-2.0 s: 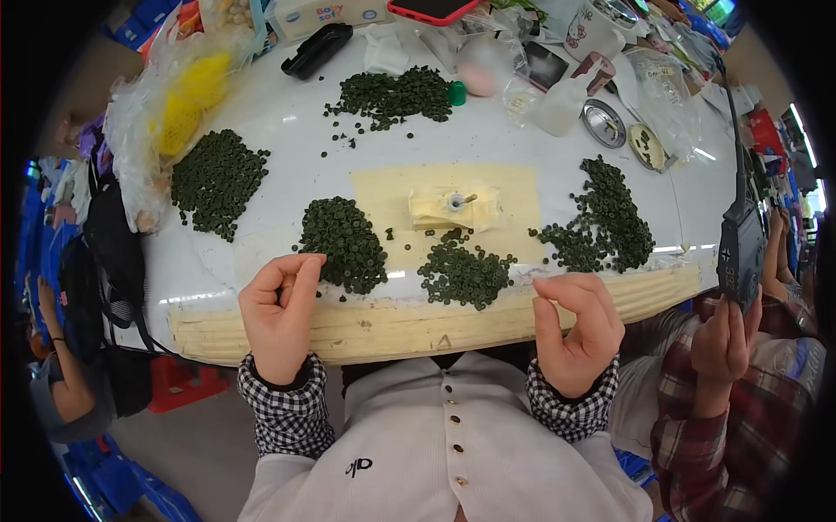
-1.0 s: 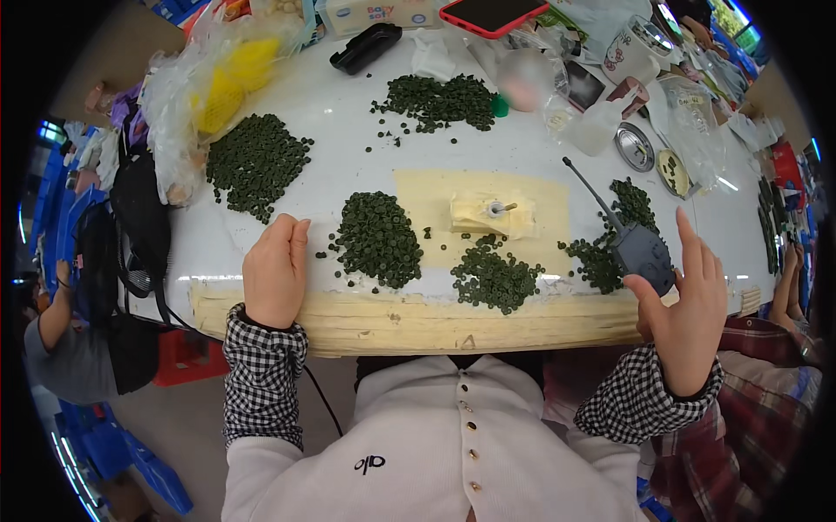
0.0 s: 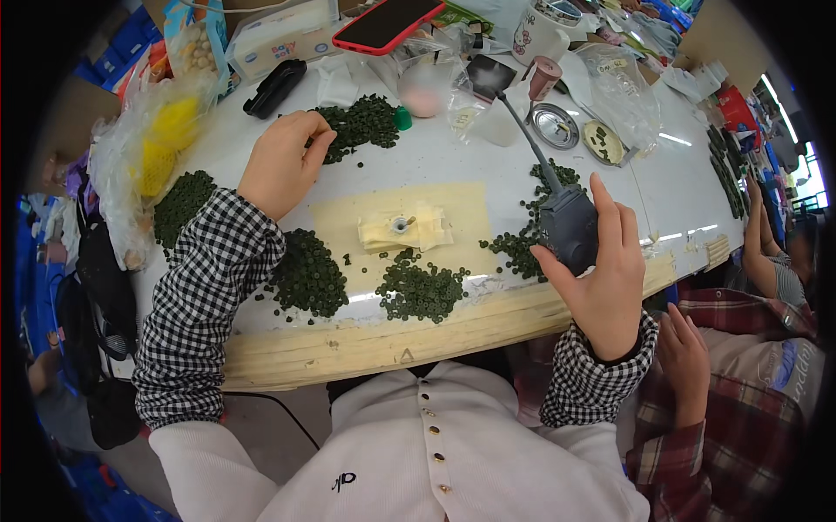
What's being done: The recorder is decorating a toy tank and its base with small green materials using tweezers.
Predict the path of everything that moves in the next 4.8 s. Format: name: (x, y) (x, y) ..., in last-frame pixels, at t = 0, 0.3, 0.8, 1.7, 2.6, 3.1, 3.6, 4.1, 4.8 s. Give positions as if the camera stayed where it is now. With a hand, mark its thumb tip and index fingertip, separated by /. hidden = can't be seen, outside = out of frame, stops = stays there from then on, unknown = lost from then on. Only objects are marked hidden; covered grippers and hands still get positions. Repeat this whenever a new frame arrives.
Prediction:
grey toy tank turret: (570, 227) (549, 228) (503, 246) (321, 306) (301, 242) (305, 241) (308, 246) (313, 251) (338, 250)
round silver metal lid: (554, 125) (554, 125) (554, 125) (554, 125) (555, 123) (581, 129) (474, 169) (471, 174) (468, 174)
left hand: (331, 135)/(320, 137) (318, 125)/(323, 127) (313, 134)/(351, 95) (261, 288)/(310, 233) (258, 212)/(305, 183) (245, 208)/(312, 184) (231, 218)/(308, 190) (309, 272)/(309, 196) (349, 304)/(316, 192)
right hand: (547, 252)/(598, 176) (521, 254)/(585, 173) (471, 280)/(557, 175) (382, 412)/(378, 269) (559, 147)/(562, 142) (589, 157)/(594, 155) (503, 210)/(500, 207) (506, 220)/(505, 213) (432, 319)/(395, 275)

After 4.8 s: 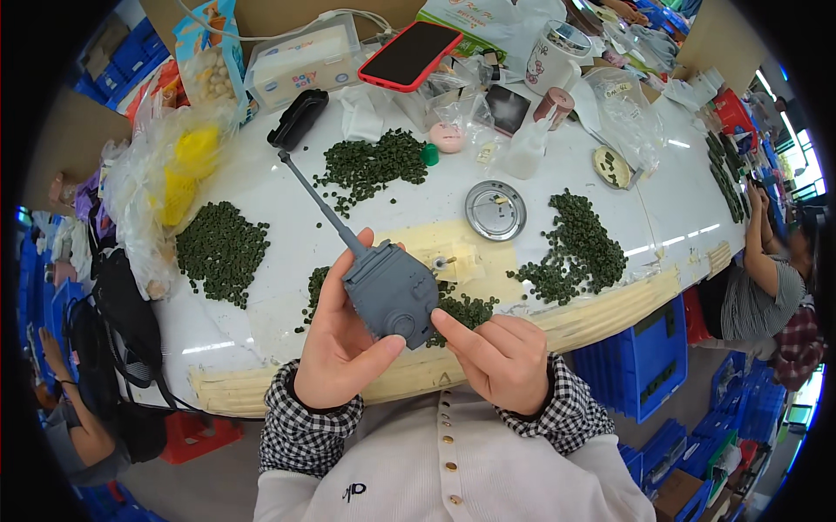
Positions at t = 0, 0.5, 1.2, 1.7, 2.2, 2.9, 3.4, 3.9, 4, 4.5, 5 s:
grey toy tank turret: (393, 294) (394, 297) (395, 297) (397, 302) (400, 304) (400, 306) (368, 320) (354, 312) stops
left hand: (399, 339)/(361, 234) (402, 344)/(362, 241) (403, 347)/(362, 242) (404, 350)/(364, 244) (407, 351)/(370, 245) (406, 358)/(376, 244) (366, 341)/(351, 255) (354, 331)/(341, 259) stops
right hand: (467, 345)/(438, 310) (461, 344)/(439, 311) (463, 345)/(438, 313) (457, 343)/(442, 310) (449, 341)/(438, 306) (447, 346)/(438, 309) (511, 315)/(517, 288) (502, 219)/(502, 213) (496, 219)/(497, 214) (505, 218)/(506, 209) (638, 167)/(634, 160)

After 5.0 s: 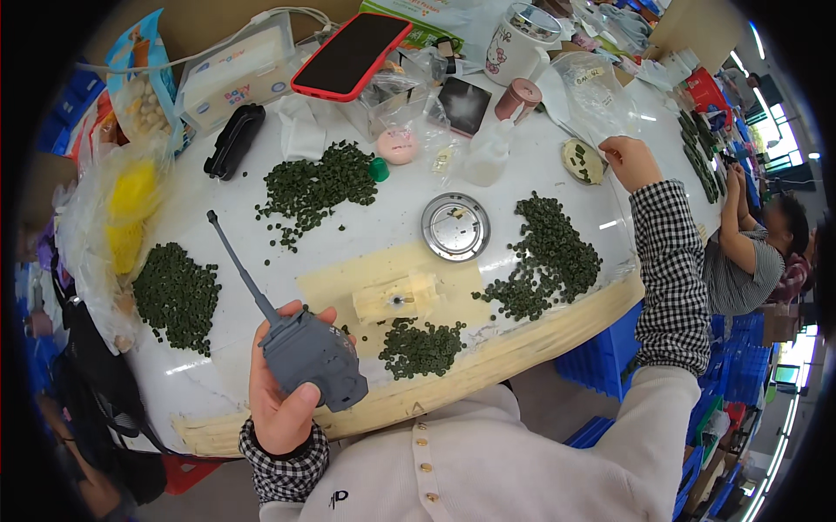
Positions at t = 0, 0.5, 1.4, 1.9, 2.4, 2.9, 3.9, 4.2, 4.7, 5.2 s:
grey toy tank turret: (313, 359) (315, 354) (332, 351) (331, 352) (330, 346) (423, 439) (336, 371) (345, 371) stops
metal tweezers: (585, 140) (588, 138) (728, 216) (650, 355) (542, 466) (495, 423) (444, 352) (438, 357) (447, 371) (482, 394)
left hand: (314, 385)/(289, 302) (328, 385)/(294, 293) (366, 399)/(309, 296) (364, 393)/(304, 294) (362, 386)/(305, 291) (425, 471)/(421, 380) (364, 408)/(310, 318) (370, 409)/(318, 323) (374, 410)/(321, 321) (374, 409)/(327, 327)
right hand: (609, 156)/(604, 149) (607, 154)/(607, 146) (744, 194)/(735, 200) (699, 306)/(667, 296) (589, 373)/(543, 341) (433, 398)/(471, 390) (421, 297)/(424, 286) (419, 297)/(422, 288) (422, 321)/(439, 285) (546, 318)/(499, 273)

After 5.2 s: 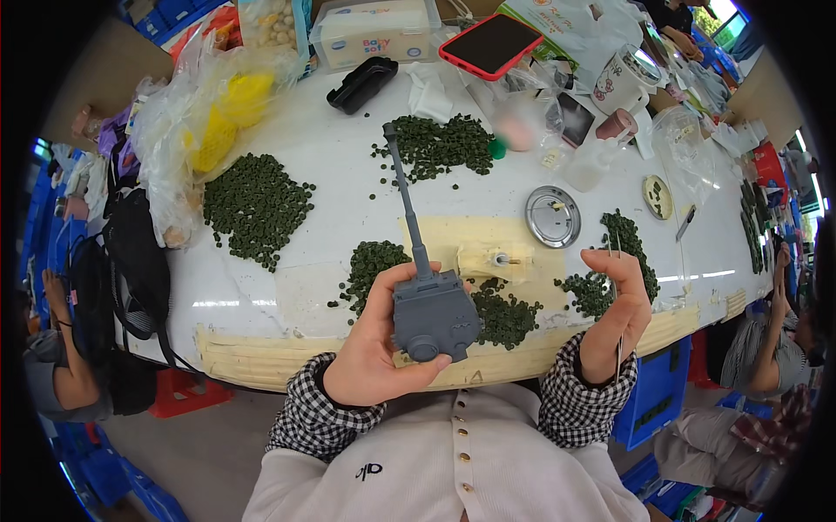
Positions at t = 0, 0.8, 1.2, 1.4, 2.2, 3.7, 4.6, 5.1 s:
grey toy tank turret: (435, 316) (424, 322) (410, 320) (404, 318) (399, 316) (428, 303) (415, 310) (419, 328)
metal tweezers: (618, 307) (634, 304) (621, 256) (623, 238) (603, 231) (506, 350) (559, 295) (584, 313)
thin glue applicator stick: (513, 261) (513, 261) (513, 261) (513, 261) (513, 261) (513, 261) (516, 262) (536, 285)
left hand: (442, 363)/(429, 264) (431, 358)/(417, 273) (427, 363)/(394, 261) (422, 361)/(389, 264) (419, 358)/(382, 263) (398, 308)/(421, 326) (359, 296)/(381, 322) (362, 309)/(385, 341)
right hand: (635, 295)/(592, 259) (652, 282)/(620, 239) (598, 245)/(608, 227) (594, 231)/(597, 214) (581, 227)/(590, 226) (453, 364)/(442, 326) (528, 275)/(536, 256) (533, 288)/(547, 267)

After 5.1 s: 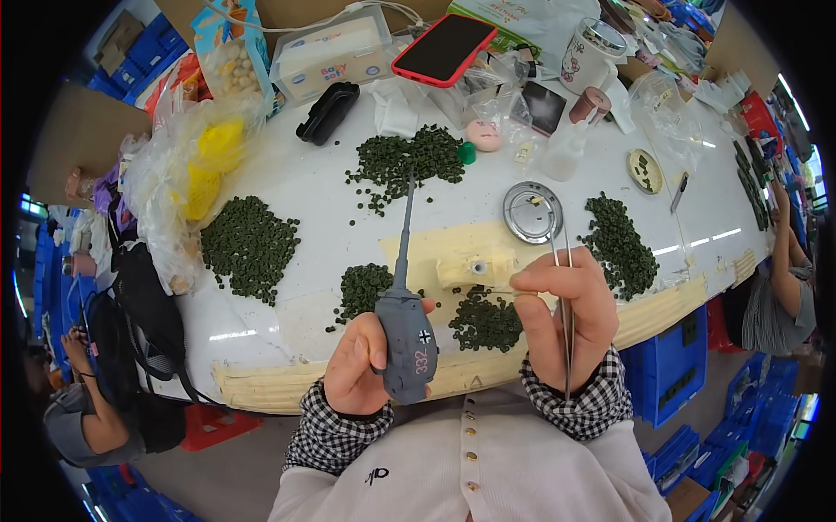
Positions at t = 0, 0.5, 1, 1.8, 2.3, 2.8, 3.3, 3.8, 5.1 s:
grey toy tank turret: (406, 345) (416, 351) (417, 351) (406, 336) (420, 347) (426, 351) (426, 351) (393, 339) (424, 352)
metal tweezers: (564, 313) (520, 312) (517, 311) (525, 291) (547, 336) (494, 349) (489, 350) (536, 297) (498, 365)
thin glue applicator stick: (509, 292) (471, 304) (472, 306) (496, 263) (494, 331) (444, 344) (441, 344) (496, 262) (481, 277)
left hand: (350, 333)/(377, 359) (364, 346)/(383, 366) (366, 348)/(385, 365) (373, 336)/(393, 358) (442, 372)/(423, 369) (426, 372)/(421, 364) (424, 372)/(421, 360) (395, 353)/(400, 356) (381, 338)/(410, 364)
right hand: (509, 294)/(519, 272) (482, 304)/(479, 292) (461, 309)/(469, 294) (500, 264)/(507, 254) (484, 332)/(496, 308) (445, 344)/(447, 326) (440, 347)/(442, 325) (507, 263)/(516, 253) (438, 384)/(431, 354)

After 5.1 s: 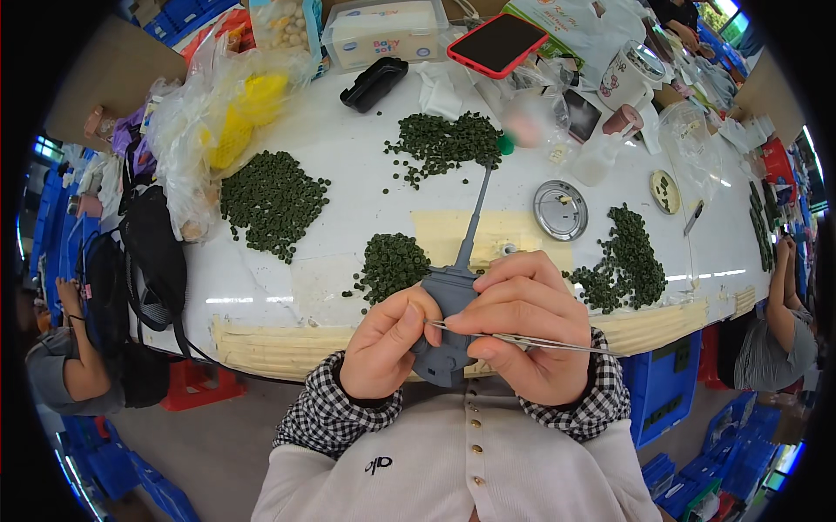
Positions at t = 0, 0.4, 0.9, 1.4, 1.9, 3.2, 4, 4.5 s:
metal tweezers: (525, 339) (522, 337) (569, 297) (557, 289) (556, 287) (550, 283) (541, 285) (614, 239)
left hand: (407, 303)/(430, 335) (409, 299)/(430, 336) (381, 309)/(406, 318) (381, 299)/(402, 311) (382, 300)/(406, 311) (418, 337)/(425, 334) (454, 358)/(449, 347) (457, 352)/(445, 339)
right hand: (462, 354)/(461, 322) (463, 352)/(463, 321) (548, 301)/(518, 278) (529, 289)/(496, 266) (524, 289)/(492, 266) (514, 285)/(499, 260) (498, 290)/(496, 266) (591, 232)/(592, 224)

